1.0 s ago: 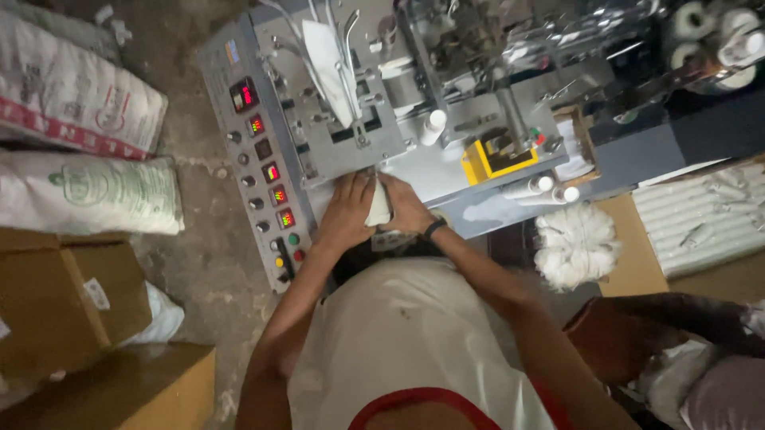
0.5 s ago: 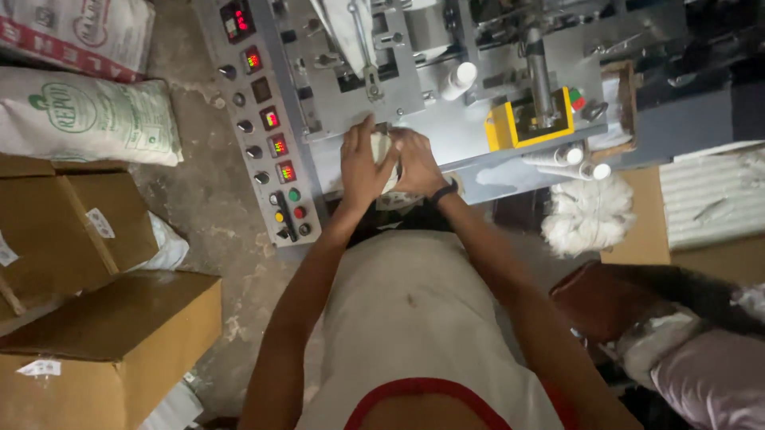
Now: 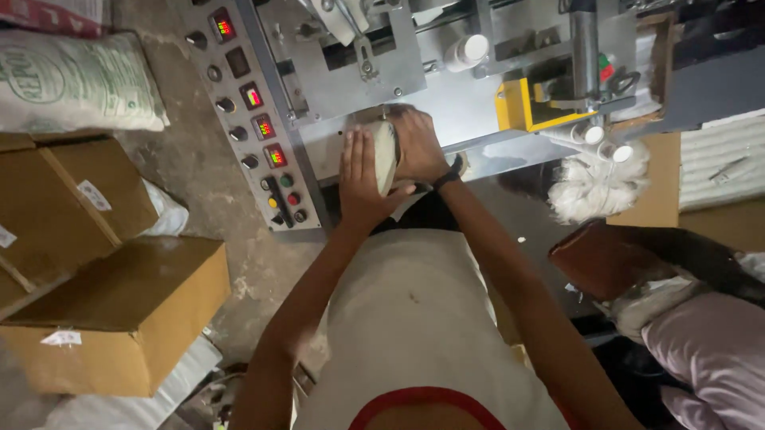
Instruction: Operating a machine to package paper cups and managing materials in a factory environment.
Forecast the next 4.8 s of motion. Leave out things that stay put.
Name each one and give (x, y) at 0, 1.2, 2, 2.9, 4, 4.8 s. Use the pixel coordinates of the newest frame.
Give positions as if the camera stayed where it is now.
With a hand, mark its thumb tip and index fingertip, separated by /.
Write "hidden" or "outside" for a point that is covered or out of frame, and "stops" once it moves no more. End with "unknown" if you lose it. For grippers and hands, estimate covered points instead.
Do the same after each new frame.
stack of white paper cup blanks: (384, 155) (376, 151) (376, 151) (373, 151) stops
left hand: (415, 183)/(364, 134) (411, 216)/(371, 163) (408, 222)/(372, 168) (404, 234)/(375, 183) (398, 239)/(378, 202) (389, 222)/(375, 223)

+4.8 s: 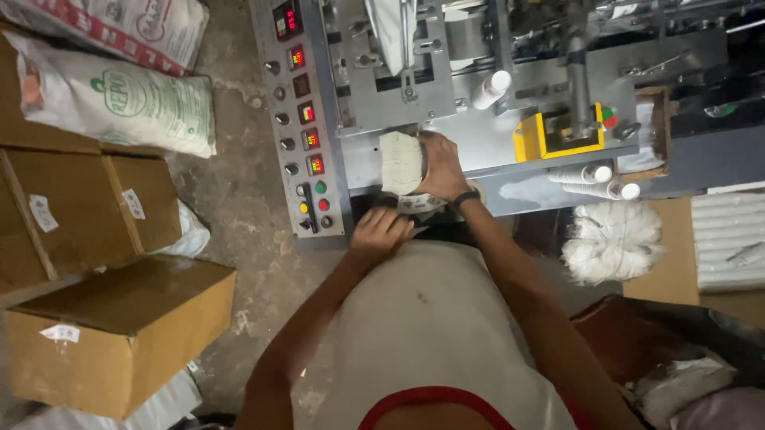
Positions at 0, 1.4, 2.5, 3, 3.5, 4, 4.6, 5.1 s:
stack of white paper cup blanks: (400, 162) (411, 158) (411, 178) outside outside stops
left hand: (411, 225)/(398, 225) (402, 173)/(382, 133) (399, 216)/(389, 156) (378, 151)/(369, 136) (374, 185)/(370, 173) (395, 196)/(391, 182) (393, 202)/(390, 191) (396, 215)/(395, 203)
right hand: (401, 187)/(419, 136) (421, 184)/(438, 124) (424, 212)/(444, 144) outside (411, 6)/outside (414, 37)/outside (426, 43)/(419, 21) (410, 38)/(414, 30)

